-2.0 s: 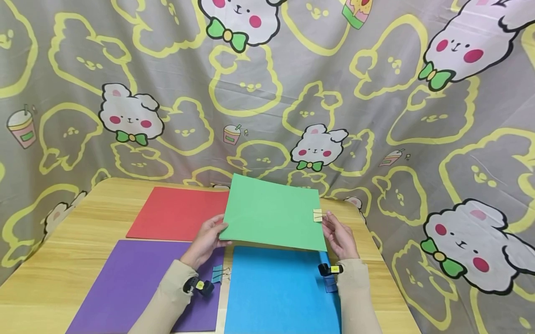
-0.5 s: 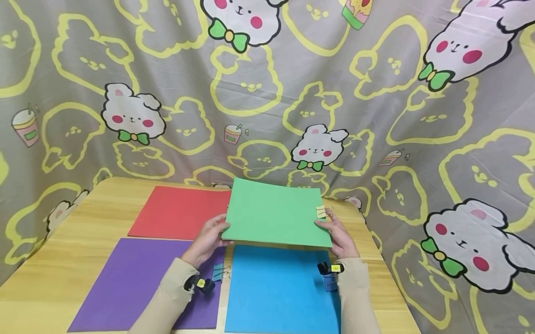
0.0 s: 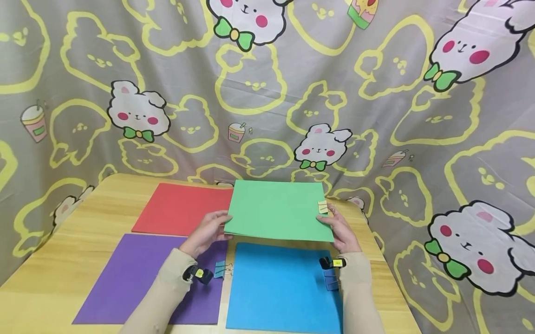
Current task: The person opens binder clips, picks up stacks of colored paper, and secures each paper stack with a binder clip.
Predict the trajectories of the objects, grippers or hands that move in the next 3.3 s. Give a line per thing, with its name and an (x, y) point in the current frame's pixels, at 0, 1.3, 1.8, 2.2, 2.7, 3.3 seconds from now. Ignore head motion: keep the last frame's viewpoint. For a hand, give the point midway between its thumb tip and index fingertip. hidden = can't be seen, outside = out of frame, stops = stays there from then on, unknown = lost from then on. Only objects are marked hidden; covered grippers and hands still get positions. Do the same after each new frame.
green paper stack with yellow binder clip: (278, 211) (286, 216) (283, 219) stops
left hand: (232, 217) (238, 224) stops

